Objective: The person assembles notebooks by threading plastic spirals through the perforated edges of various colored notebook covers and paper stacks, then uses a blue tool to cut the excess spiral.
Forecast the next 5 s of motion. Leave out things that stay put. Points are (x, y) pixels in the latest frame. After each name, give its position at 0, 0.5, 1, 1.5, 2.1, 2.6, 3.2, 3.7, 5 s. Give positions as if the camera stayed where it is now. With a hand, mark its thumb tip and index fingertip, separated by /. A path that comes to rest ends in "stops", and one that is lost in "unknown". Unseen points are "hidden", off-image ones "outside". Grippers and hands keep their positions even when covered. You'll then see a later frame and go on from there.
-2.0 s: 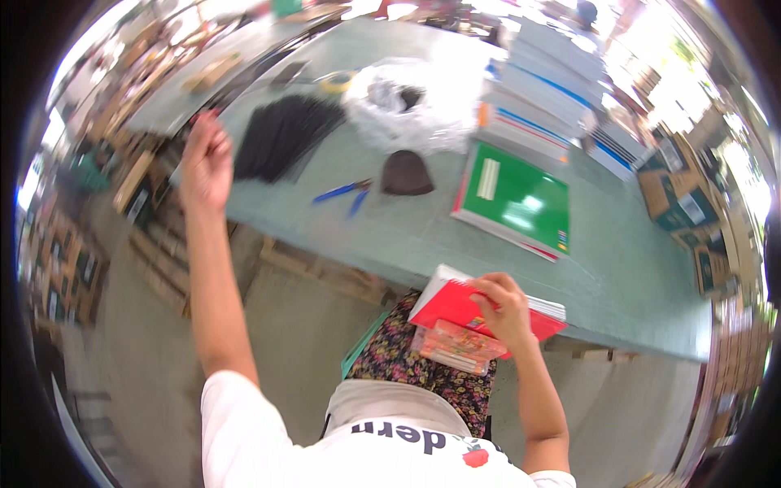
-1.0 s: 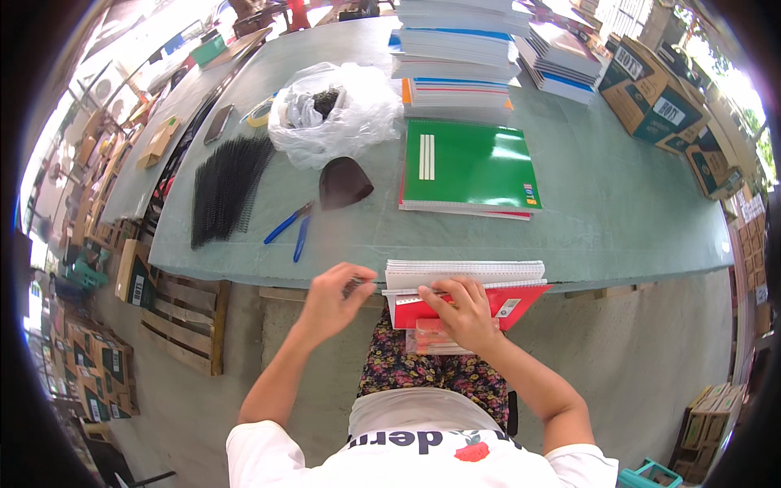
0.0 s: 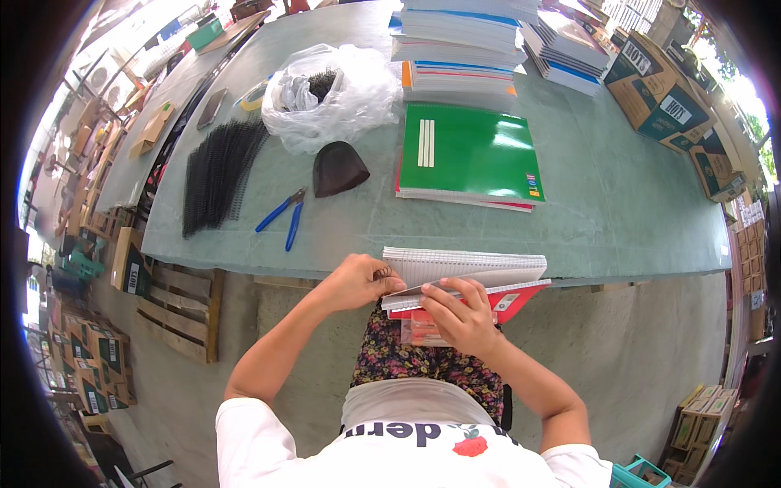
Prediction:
red notebook: (470, 300) (472, 303) (469, 299) (470, 299) (462, 291) (460, 292) (458, 294) (456, 294) (446, 294)
black plastic spiral: (378, 276) (341, 320) (342, 317) (390, 282) hidden hidden (314, 334) (350, 278) (345, 259)
dark rubber pad: (339, 170) (339, 170) (339, 170) (339, 170) (339, 170) (339, 170) (339, 170) (339, 170) (368, 273)
left hand: (403, 286)/(394, 283) (408, 293)/(398, 293) (409, 286)/(400, 289) (404, 293)/(406, 285) (385, 315)/(371, 270) (363, 283)/(358, 260) (370, 285)/(368, 275) (358, 283)/(353, 271) (348, 272)/(354, 257)
right hand: (431, 315)/(424, 301) (432, 322)/(423, 308) (432, 314)/(423, 302) (424, 318)/(415, 302) (395, 288)/(410, 275) (393, 279)/(390, 268) (397, 277)/(396, 270) (380, 281)/(382, 269) (467, 285)/(473, 282)

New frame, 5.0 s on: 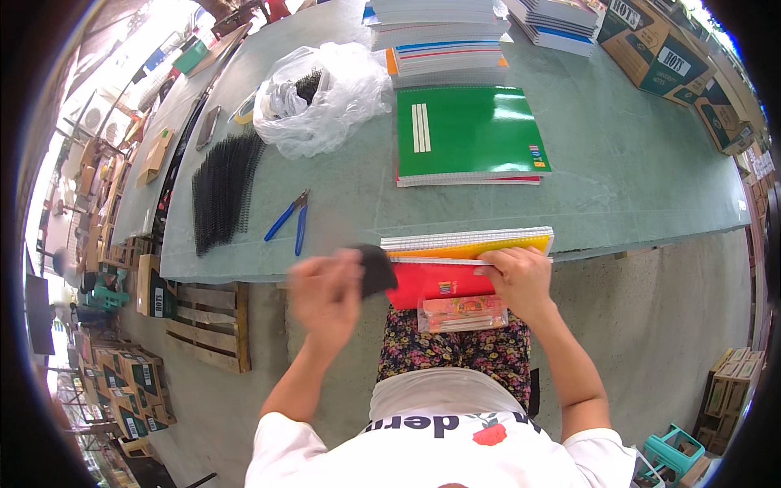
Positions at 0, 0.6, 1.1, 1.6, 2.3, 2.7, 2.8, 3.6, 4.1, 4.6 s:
red notebook: (458, 281) (442, 286) (457, 279) (467, 279) (459, 282) (452, 283) (464, 287) (447, 287) (448, 290) (455, 278)
black plastic spiral: (348, 259) (352, 274) (382, 263) (389, 265) (430, 260) (426, 259) (447, 263) (436, 265) (436, 270) (445, 250)
blue-handled cutters: (294, 217) (294, 217) (294, 217) (294, 217) (294, 217) (294, 217) (294, 217) (294, 217) (294, 217) (312, 270)
dark rubber pad: (372, 270) (415, 321) (429, 304) (450, 294) (482, 301) (491, 300) (471, 241) (352, 179) stops
left hand: (353, 271)/(356, 256) (396, 300)/(410, 284) (415, 292)/(427, 276) (442, 296)/(455, 283) (477, 283)/(491, 269) (494, 277)/(506, 263) (453, 213)/(455, 192) (524, 285)/(520, 273) (488, 239)/(478, 203) (320, 286)/(320, 271)
right hand: (478, 270)/(484, 266) (464, 279)/(470, 274) (508, 277)/(505, 261) (508, 271)/(507, 255) (531, 249)/(503, 252) (526, 255)/(499, 259) (523, 257)/(504, 257) (504, 282)/(500, 280) (518, 281)/(509, 271) (369, 266)/(365, 257)

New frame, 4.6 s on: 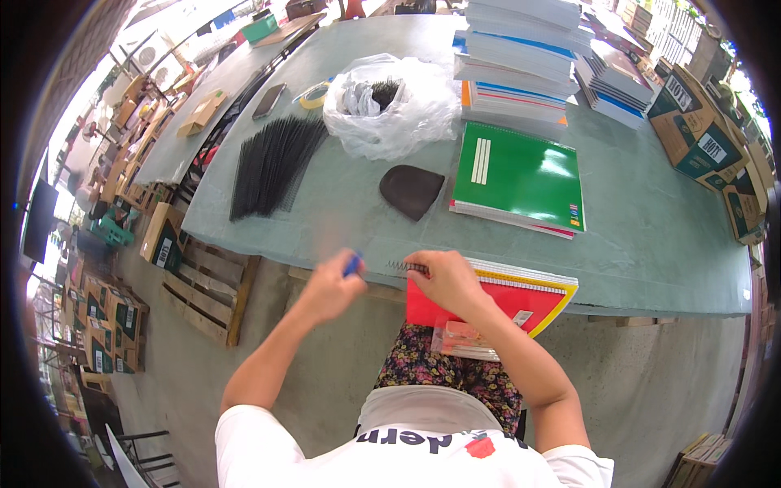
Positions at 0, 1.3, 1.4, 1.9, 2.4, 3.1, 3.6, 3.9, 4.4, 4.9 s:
red notebook: (488, 303) (488, 303) (488, 305) (522, 300) (656, 272) (642, 253) stops
yellow notebook: (531, 284) (531, 284) (531, 284) (531, 284) (531, 284) (493, 303) stops
black plastic spiral: (481, 277) (489, 279) (488, 285) (509, 271) (622, 259) (616, 244) stops
black plastic spiral: hidden hidden hidden hidden hidden (269, 161) (356, 236) (406, 277) (361, 340) (385, 287)
blue-handled cutters: (353, 265) (363, 297) (365, 258) (342, 91) (334, 216) stops
left hand: (354, 282)/(356, 268) (379, 311)/(382, 306) (391, 281)/(390, 274) (364, 100)/(348, 98) (299, 199)/(293, 201) (213, 185)/(222, 180) (406, 297)/(404, 270) (422, 284)/(420, 276) (394, 290)/(392, 291) (408, 276)/(414, 266)
right hand: (408, 274)/(405, 266) (418, 275)/(419, 267) (413, 287)/(411, 278) (570, 313)/(574, 299) (634, 243)/(641, 243) (567, 278)/(562, 269) (570, 281)/(565, 271) (510, 280)/(516, 260) (461, 301)/(447, 284) (455, 302)/(451, 266)

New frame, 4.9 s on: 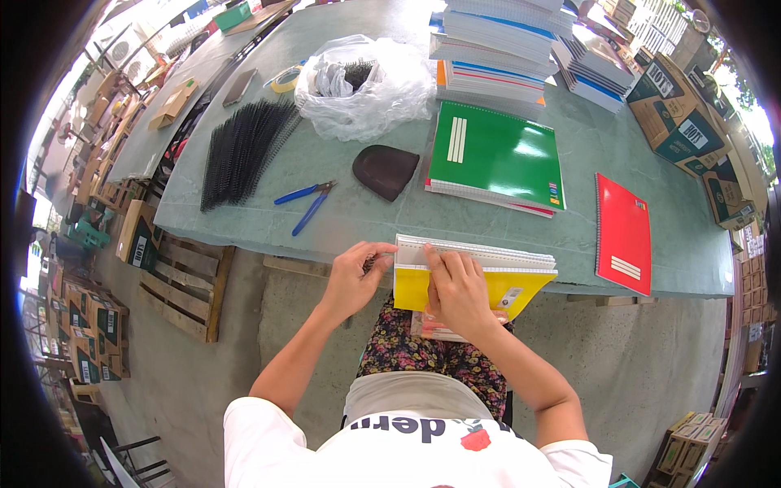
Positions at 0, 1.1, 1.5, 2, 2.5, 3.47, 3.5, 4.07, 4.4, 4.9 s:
black plastic spiral: (362, 271) (363, 278) (363, 281) (304, 316) (329, 335) (356, 268) (362, 265) (353, 258) (331, 236) (345, 252)
dark rubber pad: (386, 171) (386, 171) (386, 171) (386, 171) (386, 171) (386, 171) (386, 171) (401, 303) (371, 251) (383, 255)
left hand: (386, 259)/(391, 248) (375, 282)/(363, 260) (383, 272)/(381, 256) (388, 273)/(383, 264) (384, 280)/(377, 273) (361, 194)/(344, 186) (356, 180)/(335, 172) (379, 292)/(394, 271) (353, 256)/(356, 235) (382, 277)/(391, 258)
right hand: (435, 284)/(430, 247) (415, 278)/(422, 270) (407, 267)/(409, 258) (411, 272)/(406, 262) (404, 282)/(400, 272) (395, 266)/(401, 254) (395, 266)/(400, 253) (456, 280)/(462, 270) (475, 282)/(476, 272) (459, 278)/(463, 272)

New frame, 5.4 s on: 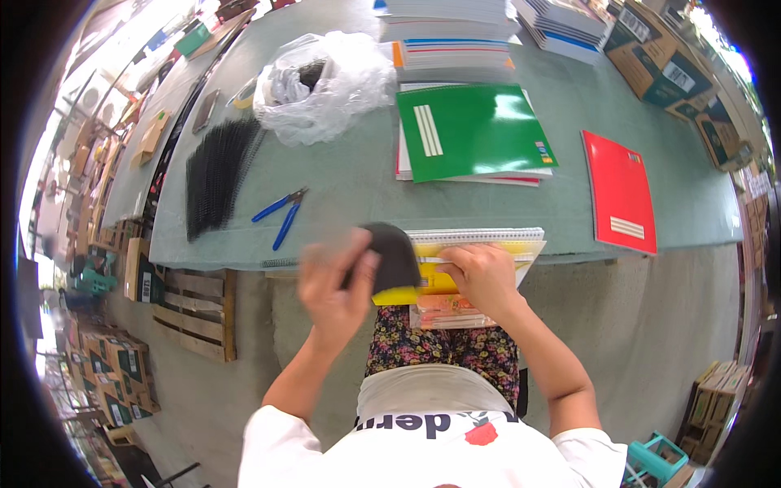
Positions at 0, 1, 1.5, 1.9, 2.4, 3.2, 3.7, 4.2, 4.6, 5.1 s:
yellow notebook: (437, 279) (480, 279) (470, 281) (468, 279) (452, 286) (418, 291) (428, 282) (431, 281) (436, 281) (435, 290)
black plastic spiral: (336, 260) (438, 252) (476, 257) (493, 262) (450, 264) (406, 273) (405, 259) (418, 259) (427, 261) (428, 282)
blue-handled cutters: (287, 210) (287, 210) (287, 210) (287, 210) (287, 210) (270, 226) (344, 286) (340, 281) (351, 300) (305, 206)
dark rubber pad: (390, 257) (431, 256) (468, 246) (451, 260) (339, 195) stops
left hand: (371, 258)/(368, 238) (430, 272)/(443, 251) (465, 265)/(481, 242) (442, 242)/(451, 217) (505, 277)/(508, 264) (272, 237)/(270, 213) (345, 301)/(352, 287) (341, 286)/(342, 285) (358, 292)/(367, 293) (334, 215)/(330, 213)
right hand: (439, 270)/(443, 262) (507, 262)/(498, 254) (517, 253)/(490, 257) (505, 256)/(489, 256) (485, 276)/(480, 271) (429, 280)/(436, 266) (356, 257)/(345, 244) (361, 263)/(346, 260) (361, 261)/(367, 253) (373, 293)/(366, 282)

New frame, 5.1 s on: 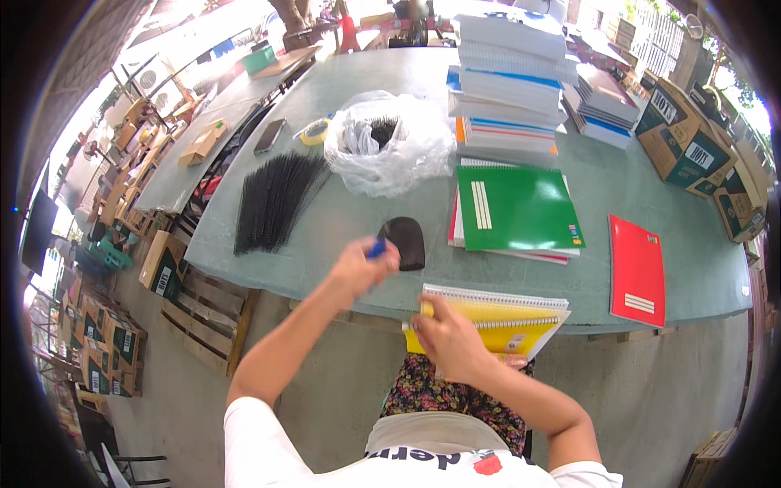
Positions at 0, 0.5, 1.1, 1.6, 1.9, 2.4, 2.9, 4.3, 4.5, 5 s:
yellow notebook: (486, 334) (625, 262) (628, 269) (627, 270) (631, 264) stops
white notebook: (495, 300) (495, 300) (495, 300) (495, 300) (495, 300) (488, 324) (489, 325) (475, 326) stops
black plastic spiral: (488, 325) (696, 281) (658, 281) (657, 276) (661, 271) (658, 278) stops
black plastic spiral: hidden hidden hidden hidden (301, 201) (335, 270) (390, 365) (398, 304) (421, 299) (347, 298)
blue-handled cutters: (377, 248) (345, 203) (326, 248) stops
dark rubber pad: (404, 243) (404, 243) (404, 243) (404, 243) (404, 243) (404, 243) (404, 243) (404, 243) (404, 243) (415, 304)
left hand: (398, 261)/(392, 258) (353, 207)/(344, 197) (288, 231)/(279, 225) (273, 199)/(273, 204) (276, 221)/(277, 223) (306, 237)/(312, 223) (422, 314)/(419, 316) (407, 304)/(403, 292) (402, 304)/(400, 291) (397, 308)/(399, 286)
right hand: (420, 335)/(416, 325) (671, 269)/(671, 256) (649, 298)/(649, 291) (652, 293)/(652, 287) (651, 281)/(659, 270) (560, 298)/(553, 295) (428, 305)/(427, 288) (421, 307)/(421, 297) (425, 302)/(429, 291) (473, 315)/(483, 307)

